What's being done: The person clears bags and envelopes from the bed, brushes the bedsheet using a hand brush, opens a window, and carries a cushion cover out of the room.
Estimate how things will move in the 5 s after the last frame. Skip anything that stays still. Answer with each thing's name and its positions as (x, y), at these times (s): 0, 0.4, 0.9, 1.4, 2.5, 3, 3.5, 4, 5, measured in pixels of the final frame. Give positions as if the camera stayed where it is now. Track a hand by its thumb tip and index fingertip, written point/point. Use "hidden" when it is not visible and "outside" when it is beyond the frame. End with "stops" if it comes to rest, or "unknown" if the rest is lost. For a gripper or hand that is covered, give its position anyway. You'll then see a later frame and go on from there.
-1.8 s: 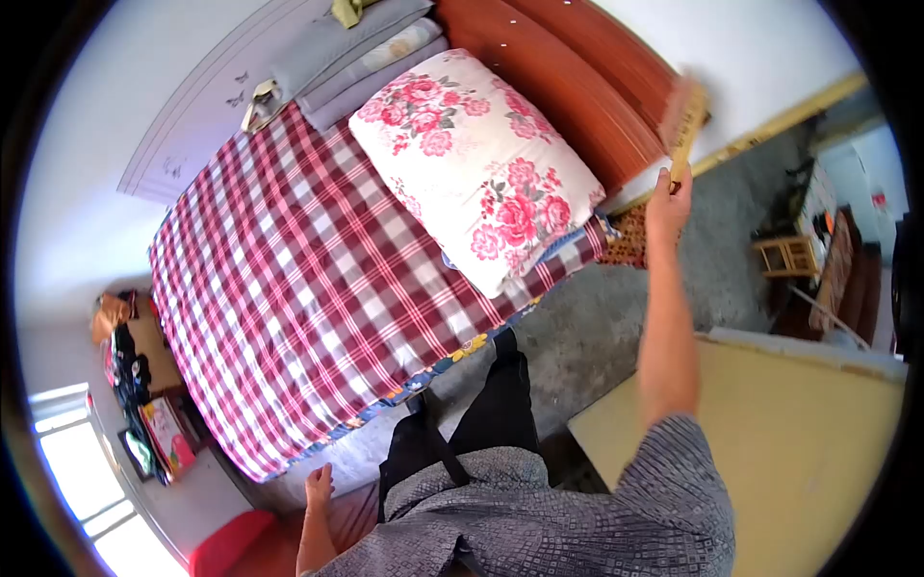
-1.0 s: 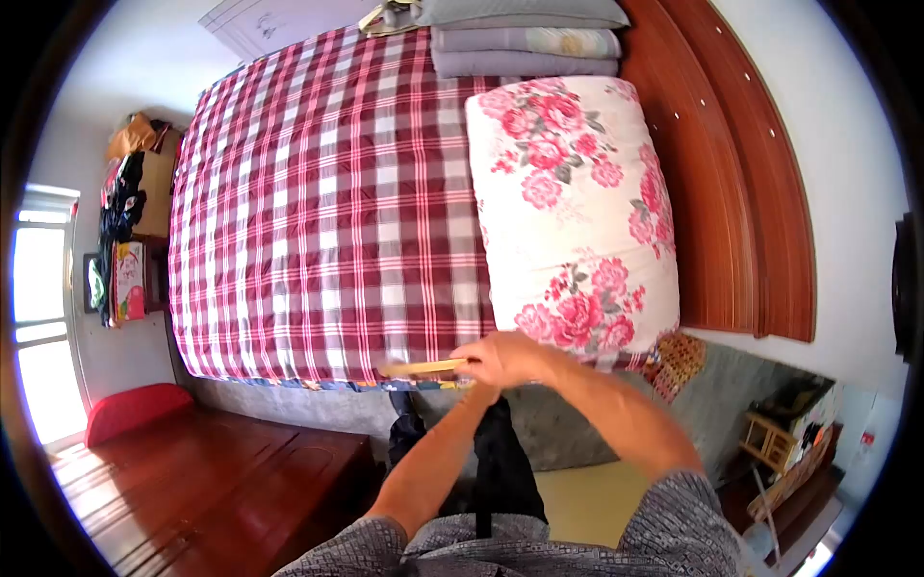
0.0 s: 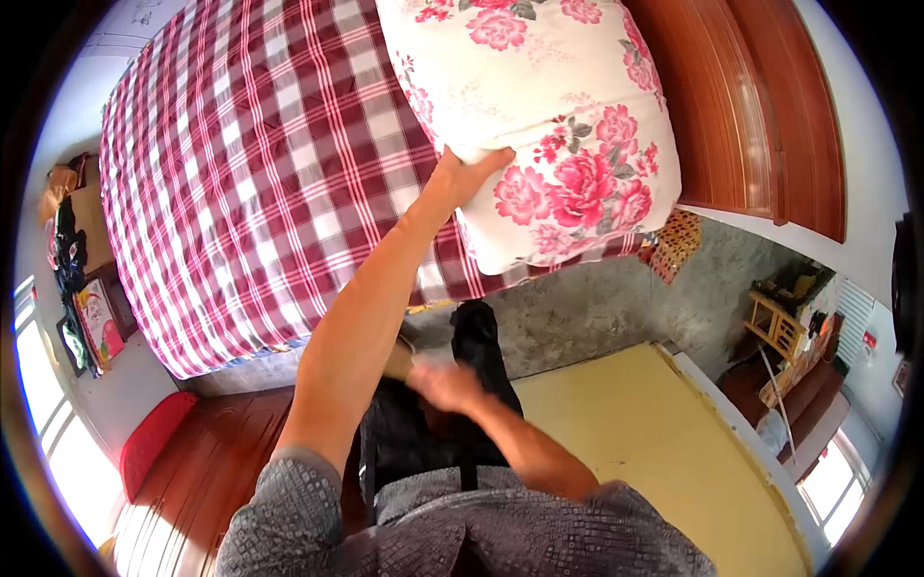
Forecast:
wooden hand brush: (400, 361) (406, 288) (275, 364) (184, 297) (181, 78) (232, 74) (226, 145) (283, 237) (159, 404)
folded white quilt with pink flowers: (541, 115) (527, 76) stops
left hand: (514, 153)/(485, 137) (370, 225)/(363, 208) (327, 385)/(326, 384) (282, 336)/(278, 333) (238, 245)/(212, 239) (236, 256)/(210, 249) (287, 434)/(273, 429) (302, 452)/(299, 449) (231, 395)/(228, 390)
right hand: (402, 412)/(403, 403) (414, 358)/(418, 349) (297, 368)/(290, 357) (192, 299)/(197, 294) (172, 131)/(175, 137) (232, 110)/(237, 111) (238, 184)/(246, 190) (298, 267)/(309, 267) (172, 400)/(173, 391)

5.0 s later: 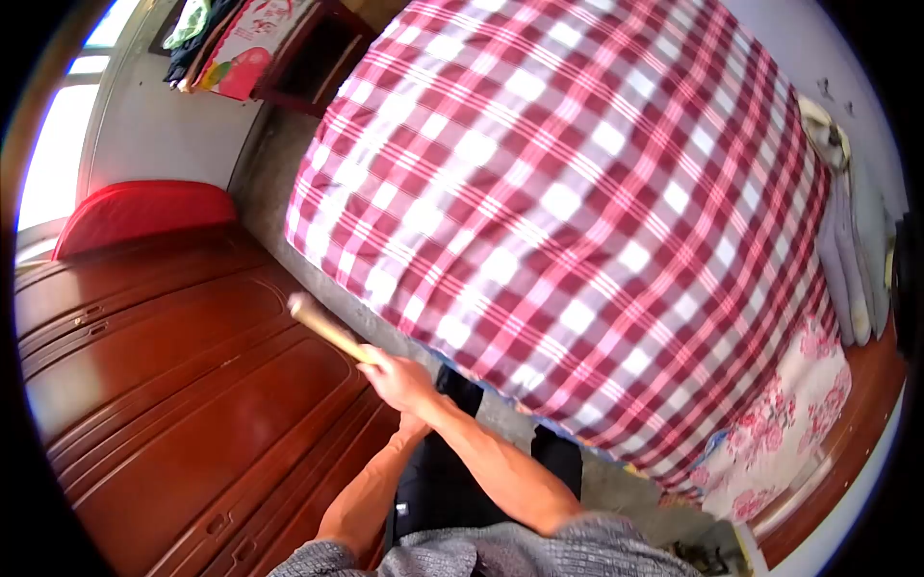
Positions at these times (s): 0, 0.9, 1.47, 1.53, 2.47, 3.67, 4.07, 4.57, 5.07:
wooden hand brush: (328, 329) (580, 163) (450, 125) (586, 169) (798, 251) (827, 274) (844, 317) (786, 123) (822, 193)
left hand: (436, 398)/(428, 381) (350, 232)/(315, 205) (357, 228)/(318, 200) (359, 227)/(320, 199) (576, 84)/(554, 37) (779, 200)/(789, 181) (773, 219)/(780, 197) (778, 215)/(785, 193) (610, 24)/outside
right hand: (392, 371)/(396, 352) (561, 201)/(569, 203) (503, 190)/(500, 185) (608, 241)/(606, 241) (781, 264)/(779, 269) (827, 292)/(828, 297) (834, 316)/(834, 319) (809, 175)/(804, 175) (805, 193)/(806, 200)

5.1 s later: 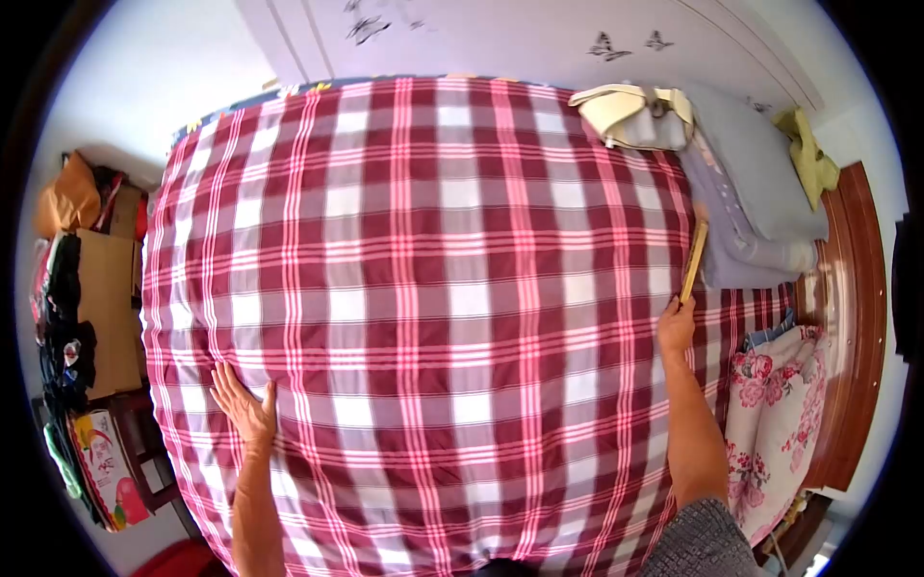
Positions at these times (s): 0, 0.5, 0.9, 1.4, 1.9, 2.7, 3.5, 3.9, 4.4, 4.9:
wooden hand brush: (694, 257) (317, 102) (191, 150) (213, 186) (254, 253) (598, 460) (487, 507) (246, 429) (191, 533) outside
left hand: (273, 383)/(223, 362) (252, 378)/(211, 359) (247, 381)/(210, 362) (255, 391)/(215, 368) (254, 397)/(215, 373) (239, 437)/(203, 412) (237, 544)/(206, 535) (235, 542)/(206, 534) (244, 576)/(216, 567) outside
right hand: (669, 289)/(675, 288) (388, 153)/(382, 164) (176, 197)/(181, 205) (163, 239)/(162, 253) (198, 323)/(201, 333) (574, 441)/(551, 451) (422, 473)/(419, 463) (311, 515)/(314, 509) (251, 570)/(258, 571) outside

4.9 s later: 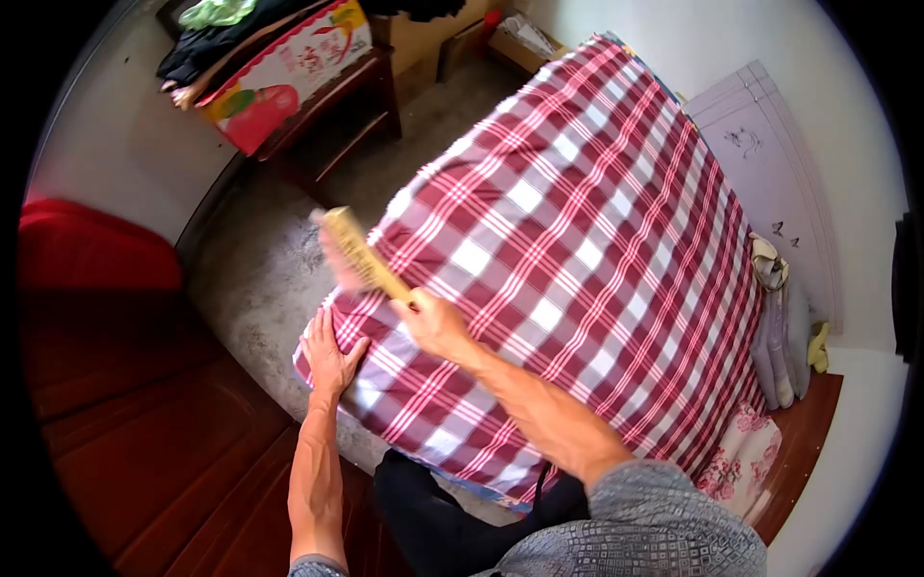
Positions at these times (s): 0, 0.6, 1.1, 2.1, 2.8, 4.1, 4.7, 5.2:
wooden hand brush: (360, 255) (469, 284) (525, 393) (635, 567) (663, 568) (701, 529) (788, 507) (741, 523)
left hand: (369, 342)/(329, 309) (297, 400)/(287, 392) (371, 476)/(351, 466) (542, 462)/(549, 415) (613, 476)/(606, 438) (701, 505)/(695, 493) (702, 538)/(696, 529) (632, 559)/(621, 552)
right hand: (436, 298)/(438, 300) (516, 344)/(519, 356) (596, 414)/(588, 414) (631, 546)/(619, 545) (658, 559)/(654, 559) (679, 569)/(669, 574) (768, 532)/(767, 528) (746, 522)/(744, 517)

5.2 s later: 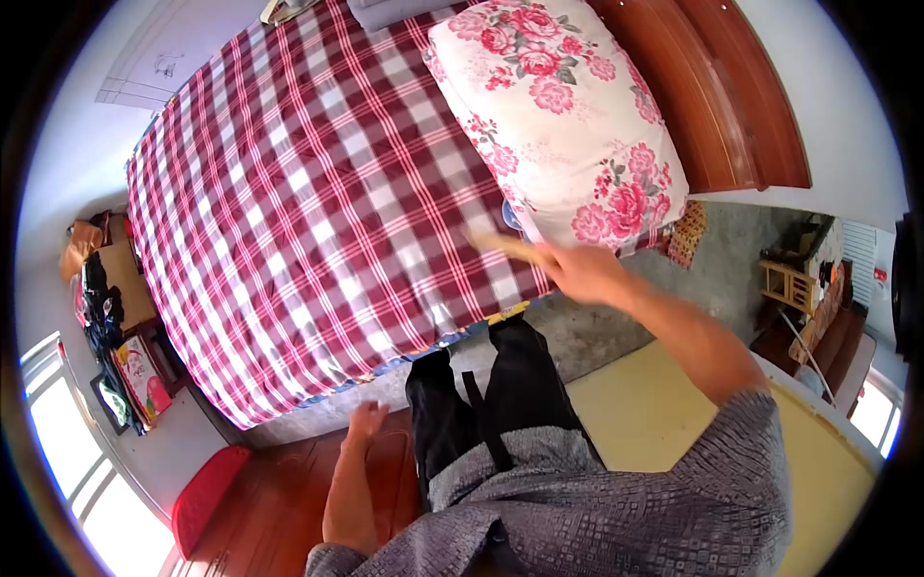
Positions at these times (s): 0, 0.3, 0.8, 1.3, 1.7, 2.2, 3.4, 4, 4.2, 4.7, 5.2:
wooden hand brush: (505, 247) (502, 225) (608, 271) (705, 279) (611, 88) (707, 84) (391, 515) (474, 556) (499, 566) outside (614, 570)
folded white quilt with pink flowers: (560, 123) (560, 123) (560, 123) (582, 109) (578, 109) (552, 98) stops
left hand: (389, 411)/(377, 407) (392, 405)/(386, 401) (485, 246)/(469, 239) (557, 85)/(522, 86) (526, 55)/(504, 54) (591, 126)/(575, 83) (412, 503)/(433, 494) (468, 547)/(462, 542) (489, 559)/(480, 558) (564, 575)/(551, 576) (650, 521)/(635, 520)
right hand: (526, 231)/(524, 218) (532, 284)/(537, 277) (639, 288)/(641, 295) (693, 283)/(684, 289) (690, 155)/(679, 157) (700, 115)/(689, 118) (445, 525)/(445, 508) (465, 539)/(467, 534) (472, 565)/(469, 560) outside (603, 576)/outside

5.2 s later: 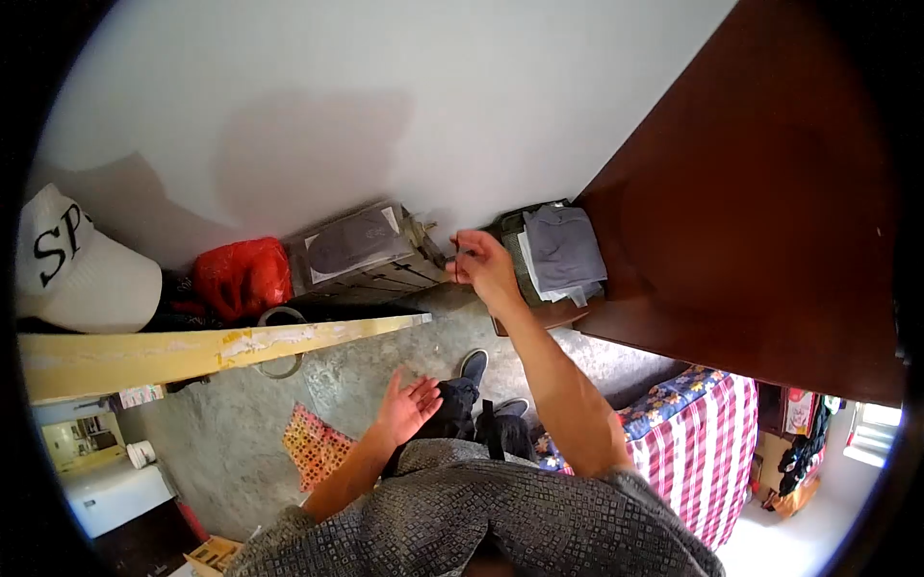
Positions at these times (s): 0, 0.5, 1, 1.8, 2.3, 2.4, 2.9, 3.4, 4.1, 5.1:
wooden hand brush: (429, 242) (429, 222) (517, 221) hidden hidden hidden hidden hidden hidden hidden
left hand: (392, 377)/(422, 382) (375, 389)/(401, 391) (485, 336)/(489, 352) (755, 410)/(746, 408) (810, 338)/(804, 335) (820, 330)/(815, 328) (867, 323)/(864, 323) (879, 350)/(878, 348) (872, 386)/(873, 383) (892, 357)/(895, 352)
right hand: (460, 252)/(455, 232) (434, 236)/(427, 219) (581, 389)/(580, 386) (651, 483)/(650, 481) (726, 448)/(722, 446) (741, 437)/(738, 435) (798, 393)/(796, 391) (805, 386)/(802, 385) (830, 388)/(827, 387) (825, 412)/(823, 411)

